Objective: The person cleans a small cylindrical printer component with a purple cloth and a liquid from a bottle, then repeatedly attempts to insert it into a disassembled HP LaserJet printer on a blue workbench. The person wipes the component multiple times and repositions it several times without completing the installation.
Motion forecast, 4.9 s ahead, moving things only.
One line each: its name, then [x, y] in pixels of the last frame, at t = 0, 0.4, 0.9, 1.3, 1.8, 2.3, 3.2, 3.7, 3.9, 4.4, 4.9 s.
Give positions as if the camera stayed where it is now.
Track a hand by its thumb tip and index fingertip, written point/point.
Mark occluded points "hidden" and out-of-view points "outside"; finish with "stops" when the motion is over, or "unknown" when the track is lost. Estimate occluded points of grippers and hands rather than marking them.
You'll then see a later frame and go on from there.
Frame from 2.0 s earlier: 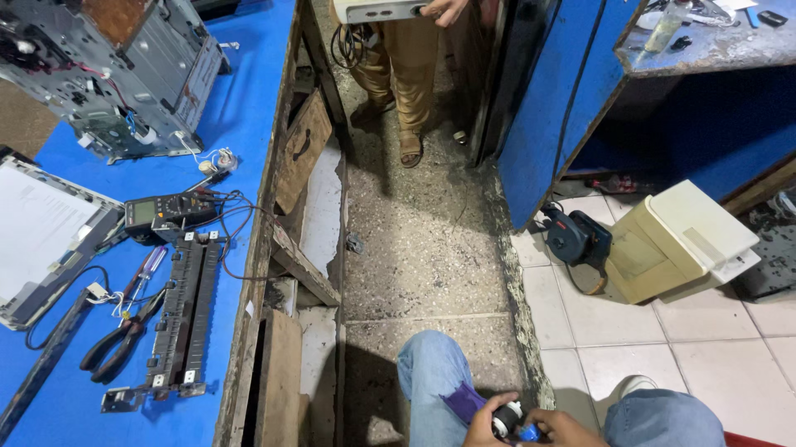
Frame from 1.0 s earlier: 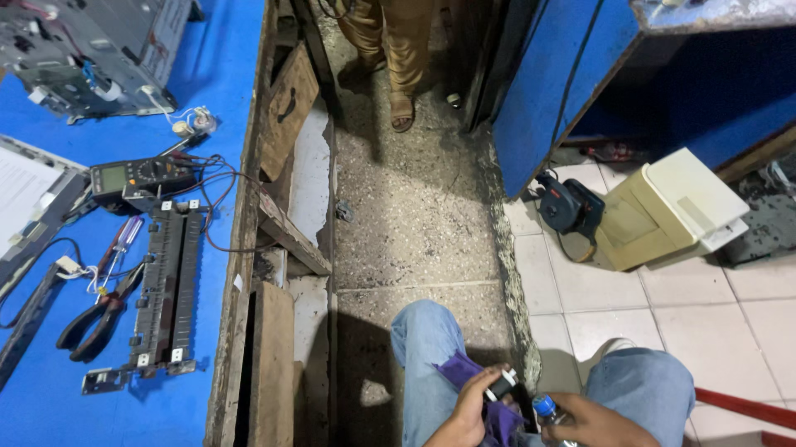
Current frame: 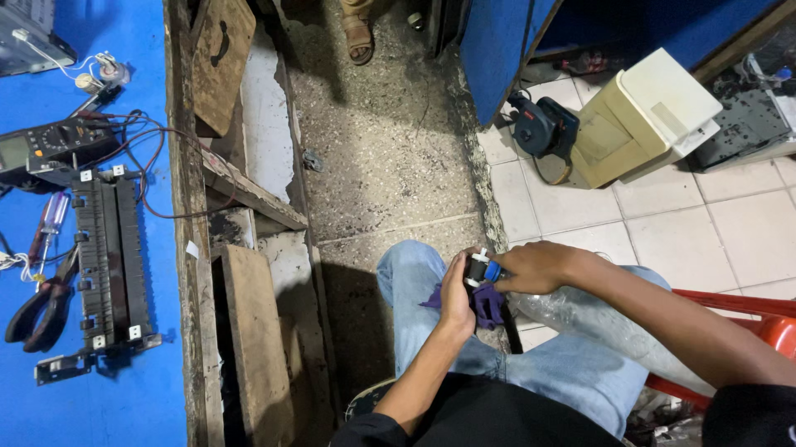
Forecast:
clear plastic bottle with blue cap: [603, 325] [649, 314] [651, 313] [662, 299] [675, 286] [679, 280] [665, 289] [668, 288] [677, 293] [676, 294] [654, 299]
purple cloth: [480, 304] [490, 302] [487, 299] [456, 298] [462, 296] [467, 298] [478, 308] [459, 258] [466, 255] stops
black rubber printer roller: [476, 269] [484, 270] [480, 271] [488, 274] [496, 276] [502, 278] [487, 271] [489, 274] [493, 275] [495, 279] [483, 270]
white plastic end ring: [471, 282] [481, 282] hidden hidden hidden hidden [491, 282] [495, 285] [496, 286] hidden hidden
white plastic end ring: [480, 257] [486, 257] [482, 260] [489, 263] [498, 265] [494, 263] [485, 260] [483, 264] [491, 263] [493, 269] [482, 259]
left hand: [461, 256]/[477, 250] [471, 257]/[486, 252] [471, 259]/[485, 251] [481, 260]/[494, 257] [492, 257]/[500, 262] [504, 258]/[509, 264] [475, 249]/[496, 261] [474, 257]/[491, 262] [483, 251]/[499, 255] [490, 253]/[498, 269] [475, 241]/[494, 262]
right hand: [498, 291]/[501, 276] [506, 289]/[507, 271] [503, 290]/[500, 272] [503, 291]/[513, 271] [519, 283]/[527, 268] [523, 286]/[534, 273] [506, 287]/[515, 262] [513, 287]/[522, 272] [524, 288]/[527, 273] [526, 287]/[535, 278] [525, 273]/[532, 249]

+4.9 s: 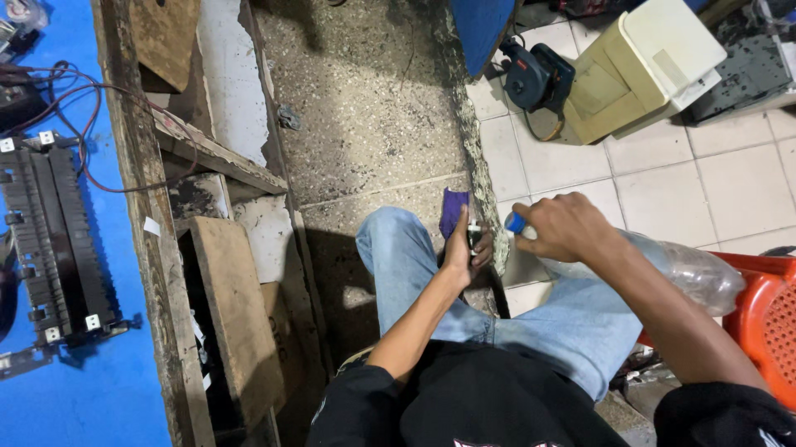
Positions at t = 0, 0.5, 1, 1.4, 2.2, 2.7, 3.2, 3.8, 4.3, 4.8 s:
clear plastic bottle with blue cap: [647, 263] [552, 197] [440, 160] [435, 173] [424, 169] stops
purple cloth: [453, 216] [453, 216] [453, 216] [453, 216] [449, 201] [444, 186] [465, 191] [494, 216] [491, 232] [495, 302]
black rubber printer roller: [474, 238] [463, 212] [439, 180] [418, 187] [404, 188] [413, 185] [413, 184] [461, 205] [491, 245] [488, 224]
white plastic end ring: hidden hidden [441, 191] [426, 196] [408, 197] [419, 192] [420, 190] [466, 215] [479, 225] [494, 237]
white plastic end ring: [473, 227] [464, 202] [438, 170] [415, 178] [399, 180] [406, 178] [406, 178] [456, 195] [493, 235] [480, 211]
white plastic roller shaft: hidden hidden [438, 165] [413, 173] [396, 176] [405, 175] [402, 174] [453, 188] [463, 195] [476, 204]
left hand: [466, 208]/[485, 229] [457, 183]/[472, 206] [437, 173]/[443, 163] [428, 179]/[420, 172] [400, 171]/[404, 182] [412, 169]/[415, 173] [414, 174]/[413, 174] [457, 209]/[457, 189] [505, 251]/[496, 227] [479, 226]/[482, 203]
right hand: [519, 243]/[526, 216] [532, 163]/[541, 147] [444, 145]/[449, 130] [442, 169]/[445, 149] [431, 167]/[438, 162] [411, 147]/[401, 141] [470, 150]/[474, 148] [517, 208]/[516, 184] [521, 228]/[524, 230] [523, 279]/[525, 271]

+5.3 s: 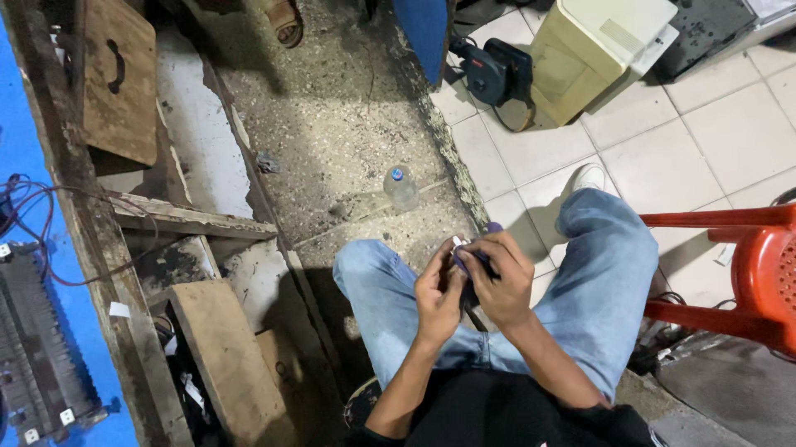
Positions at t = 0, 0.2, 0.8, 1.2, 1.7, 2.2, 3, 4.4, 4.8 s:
purple cloth: [476, 261] [468, 272] [476, 271] [491, 306] [473, 284] [467, 265] [498, 264] [497, 278] [485, 283]
black rubber printer roller: [460, 257] [452, 260] [468, 270] [470, 272] [470, 279] [474, 269] [499, 257] [481, 274] [456, 270]
white plastic end ring: hidden hidden hidden [477, 284] hidden hidden hidden hidden [506, 263]
white plastic end ring: [459, 246] [449, 250] [466, 260] [460, 260] [469, 272] [474, 262] [492, 254] [466, 277] [440, 269]
white plastic roller shaft: [455, 241] [445, 244] [464, 253] [453, 254] [465, 265] [470, 257] [484, 253] [457, 277] [431, 270]
left hand: [465, 269]/[455, 239] [455, 268]/[452, 240] [475, 279]/[463, 251] [461, 280]/[462, 253] [469, 289]/[469, 259] [474, 282]/[461, 243] [502, 322]/[509, 284] [472, 288]/[464, 266] [456, 280]/[444, 255]
right hand: [468, 256]/[476, 251] [473, 271]/[480, 269] [480, 252]/[490, 255] [499, 281]/[510, 279] [486, 276]/[494, 272] [483, 274]/[488, 245] [519, 248]/[516, 239] [506, 264]/[514, 250] [522, 242]/[523, 235]

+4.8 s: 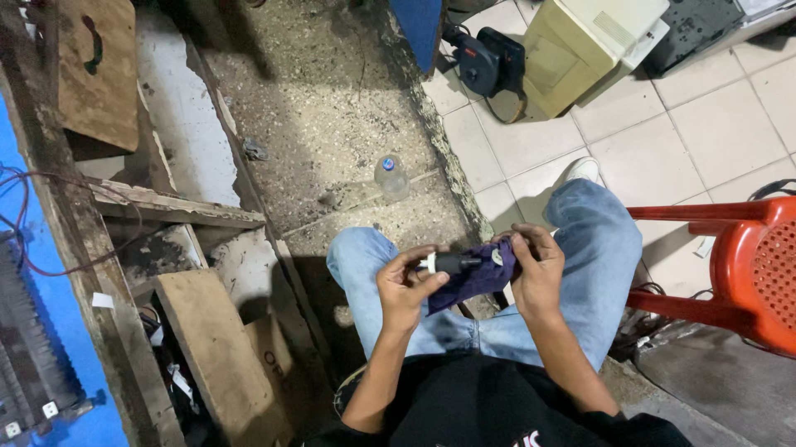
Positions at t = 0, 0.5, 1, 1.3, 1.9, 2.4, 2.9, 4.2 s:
purple cloth: [476, 277] [439, 328] [436, 328] [436, 328] [435, 304] [456, 263] [454, 287] [463, 310]
black rubber printer roller: [448, 263] [413, 276] [419, 292] [408, 293] [430, 300] [435, 297] [449, 298] [456, 301]
white plastic end ring: [498, 257] [466, 305] [437, 350] [420, 376] stops
white plastic end ring: [432, 262] [400, 277] [404, 295] [395, 294] [411, 299] [426, 304] [440, 307] [427, 374]
white plastic roller shaft: [423, 263] [390, 284] [388, 296] [387, 297] hidden hidden hidden [438, 304]
left hand: [447, 274]/[436, 248] [414, 291]/[397, 262] [417, 310]/[402, 280] [410, 311]/[395, 278] [431, 319]/[422, 296] [433, 313]/[419, 287] [441, 315]/[434, 293] [425, 376]/[432, 364]
right hand: [513, 236]/[514, 229] [432, 381]/[418, 353] [427, 370]/[420, 363] [439, 339]/[431, 329] [451, 299]/[455, 290] [472, 236]/[481, 244] [455, 262]/[461, 263] [465, 306]/[467, 286]

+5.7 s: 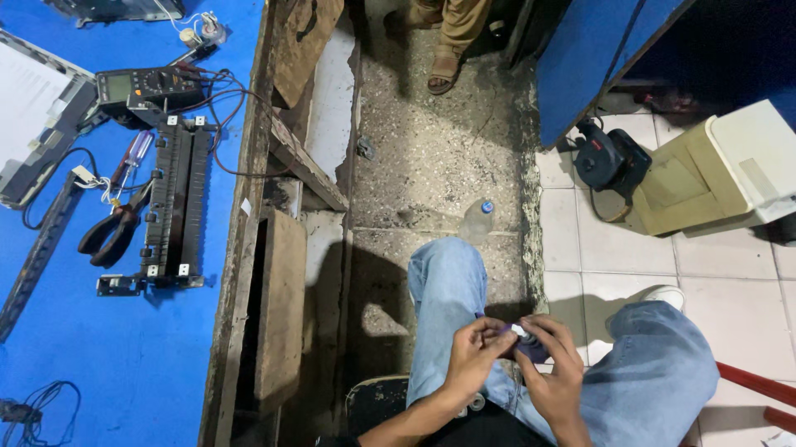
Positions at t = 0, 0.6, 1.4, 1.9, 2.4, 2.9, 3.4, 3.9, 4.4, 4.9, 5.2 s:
purple cloth: [530, 344] [509, 318] [436, 271] [467, 273] [455, 298] [466, 302] [497, 287] [496, 307] [483, 302] [503, 318] [507, 318]
black rubber printer roller: [527, 339] [527, 325] [566, 315] [522, 331] [505, 337] [504, 329] [532, 307] [547, 312] [503, 302] [507, 339] [503, 333]
white plastic roller shaft: [517, 330] [545, 333] [598, 312] [544, 316] [519, 318] [519, 307] [551, 286] [564, 290] [536, 300] [540, 336] [535, 331]
left hand: [510, 335]/[507, 331] [484, 306]/[488, 313] [488, 282]/[480, 280] [489, 272]/[490, 271] [491, 289]/[493, 273] [465, 260]/[472, 256] [487, 284]/[490, 276] [489, 275]/[494, 282] [474, 289]/[481, 290] [491, 329]/[498, 321] [511, 337]/[518, 330]
right hand: [518, 351]/[527, 324] [537, 333]/[547, 319] [591, 318]/[585, 306] [539, 325]/[530, 315] [517, 330]/[508, 322] [519, 320]/[512, 312] [550, 299]/[544, 288] [565, 301]/[556, 292] [527, 309]/[526, 298] [532, 342]/[534, 327] [534, 339]/[535, 323]

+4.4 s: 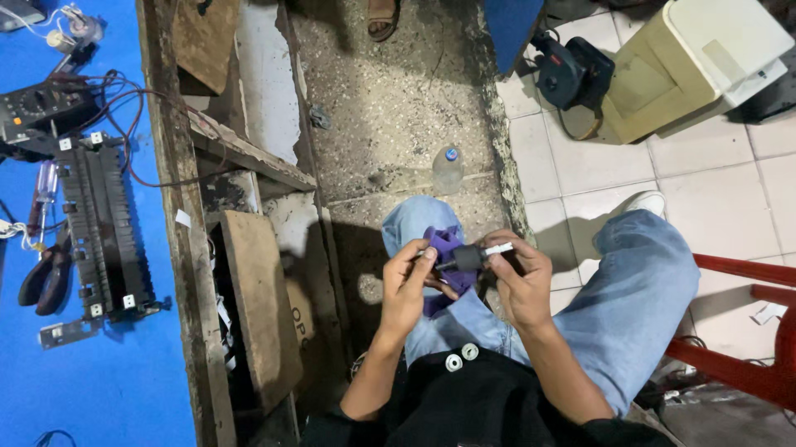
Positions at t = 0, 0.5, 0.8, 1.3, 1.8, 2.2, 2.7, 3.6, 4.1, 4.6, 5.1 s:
purple cloth: [445, 263] [468, 275] [473, 274] [471, 247] [469, 250] [465, 255] [470, 246] [481, 257] [462, 248] stops
black rubber printer roller: [466, 258] [474, 296] [470, 291] [476, 276] [478, 273] [487, 272] [490, 266] [515, 275] [506, 275] [491, 278] [500, 263]
white plastic roller shaft: [499, 250] [505, 287] [500, 282] [504, 267] [533, 271] [508, 265] [529, 291] hidden hidden hidden hidden
left hand: [433, 252]/[442, 251] [458, 289]/[465, 278] [478, 293]/[486, 283] [486, 281]/[481, 274] [469, 274]/[478, 262] [473, 274]/[477, 267] [484, 281]/[470, 268] [486, 280]/[486, 262] [485, 282]/[483, 261] [473, 265]/[476, 259] [492, 273]/[484, 261]
right hand: [491, 260]/[488, 249] [498, 294]/[498, 279] [500, 290]/[497, 275] [506, 275]/[505, 260] [536, 276]/[532, 260] [516, 275]/[503, 261] [509, 286]/[521, 280] [508, 279]/[543, 306] [503, 280]/[524, 310] [490, 282]/[513, 311] [493, 276]/[530, 292]

